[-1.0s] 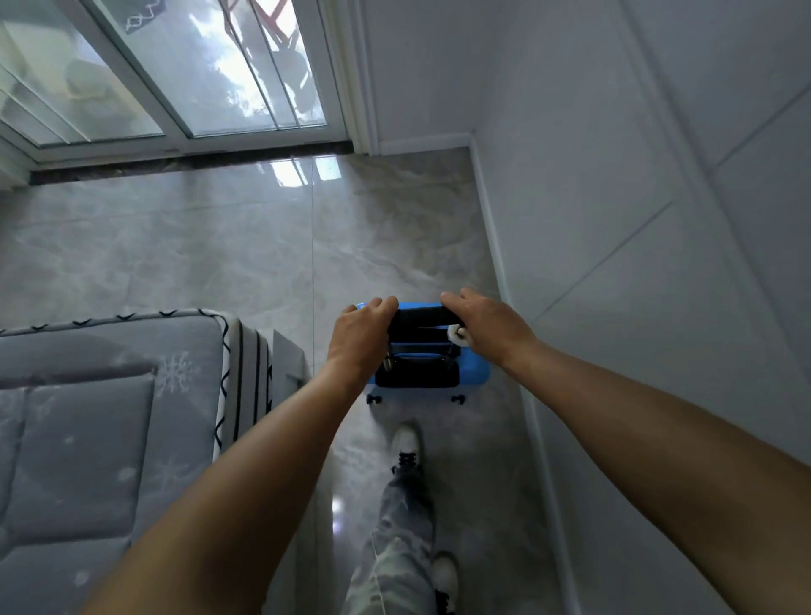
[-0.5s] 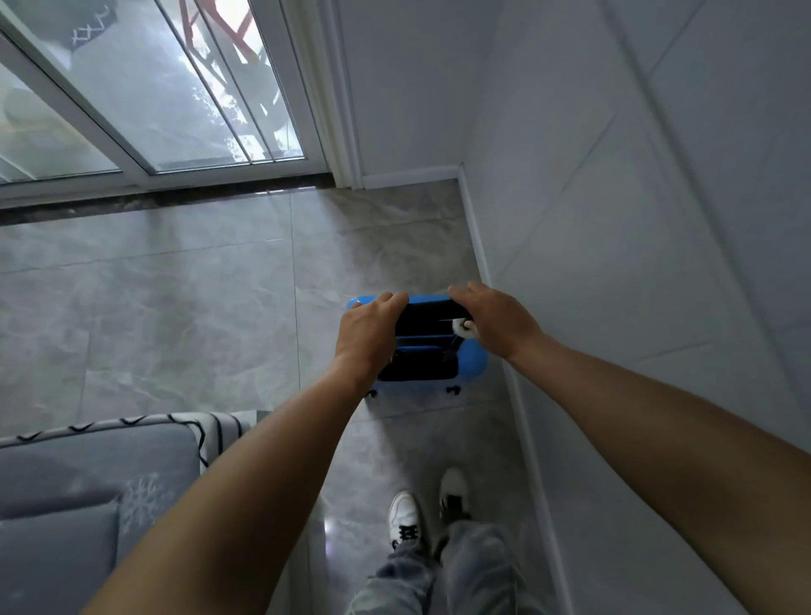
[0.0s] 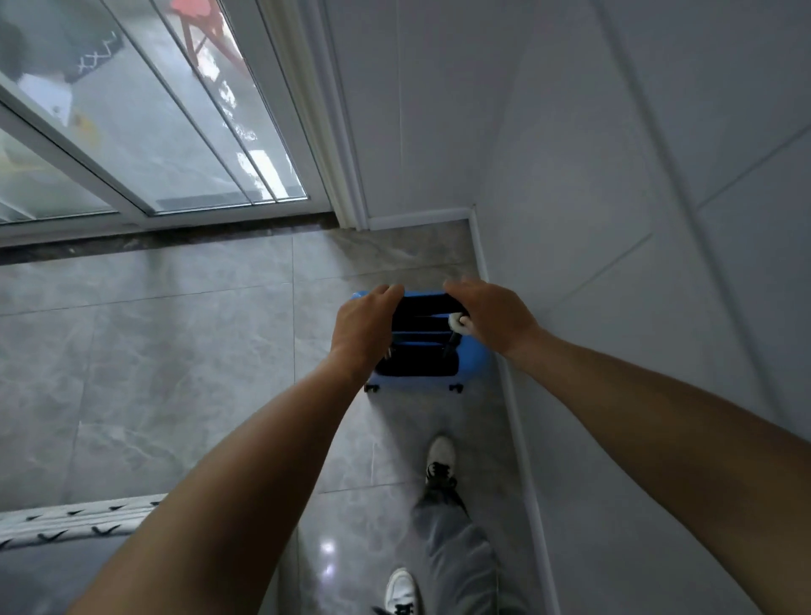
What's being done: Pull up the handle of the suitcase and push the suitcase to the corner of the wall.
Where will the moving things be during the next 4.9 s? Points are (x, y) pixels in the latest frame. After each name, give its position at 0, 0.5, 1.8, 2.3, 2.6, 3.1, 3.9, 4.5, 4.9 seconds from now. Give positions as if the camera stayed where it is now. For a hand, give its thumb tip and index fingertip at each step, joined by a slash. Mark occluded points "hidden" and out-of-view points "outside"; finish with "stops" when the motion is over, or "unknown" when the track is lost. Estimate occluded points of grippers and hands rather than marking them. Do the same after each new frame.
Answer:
blue hard-shell suitcase: (419, 342) (423, 230) (447, 100) (465, 90) (467, 92) (450, 69) (445, 78) (454, 115) (453, 120)
left hand: (388, 319)/(393, 309) (398, 207)/(405, 191) (425, 91)/(441, 72) (439, 100)/(450, 80) (438, 101)/(448, 78) (452, 85)/(457, 63) (446, 80)/(448, 74) (437, 134)/(431, 127) (439, 125)/(426, 125)
right hand: (462, 316)/(448, 287) (467, 210)/(453, 184) (490, 93)/(485, 87) (504, 80)/(499, 76) (498, 80)/(498, 73) (482, 74)/(479, 66) (467, 78)/(477, 82) (456, 141)/(464, 136) (453, 141)/(461, 139)

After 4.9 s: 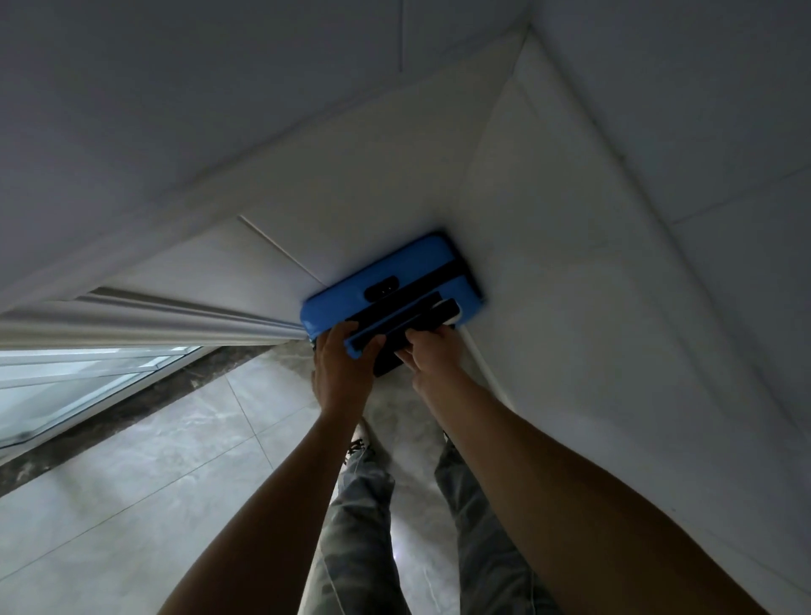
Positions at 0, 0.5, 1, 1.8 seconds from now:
blue hard-shell suitcase: (393, 302) (386, 307) (381, 316) (386, 307)
left hand: (380, 334)/(356, 325) (381, 338)/(375, 339) (387, 360)/(380, 360) (382, 356)/(329, 338)
right hand: (405, 334)/(413, 321) (408, 335)/(416, 325) (411, 357)/(417, 345) (406, 347)/(411, 344)

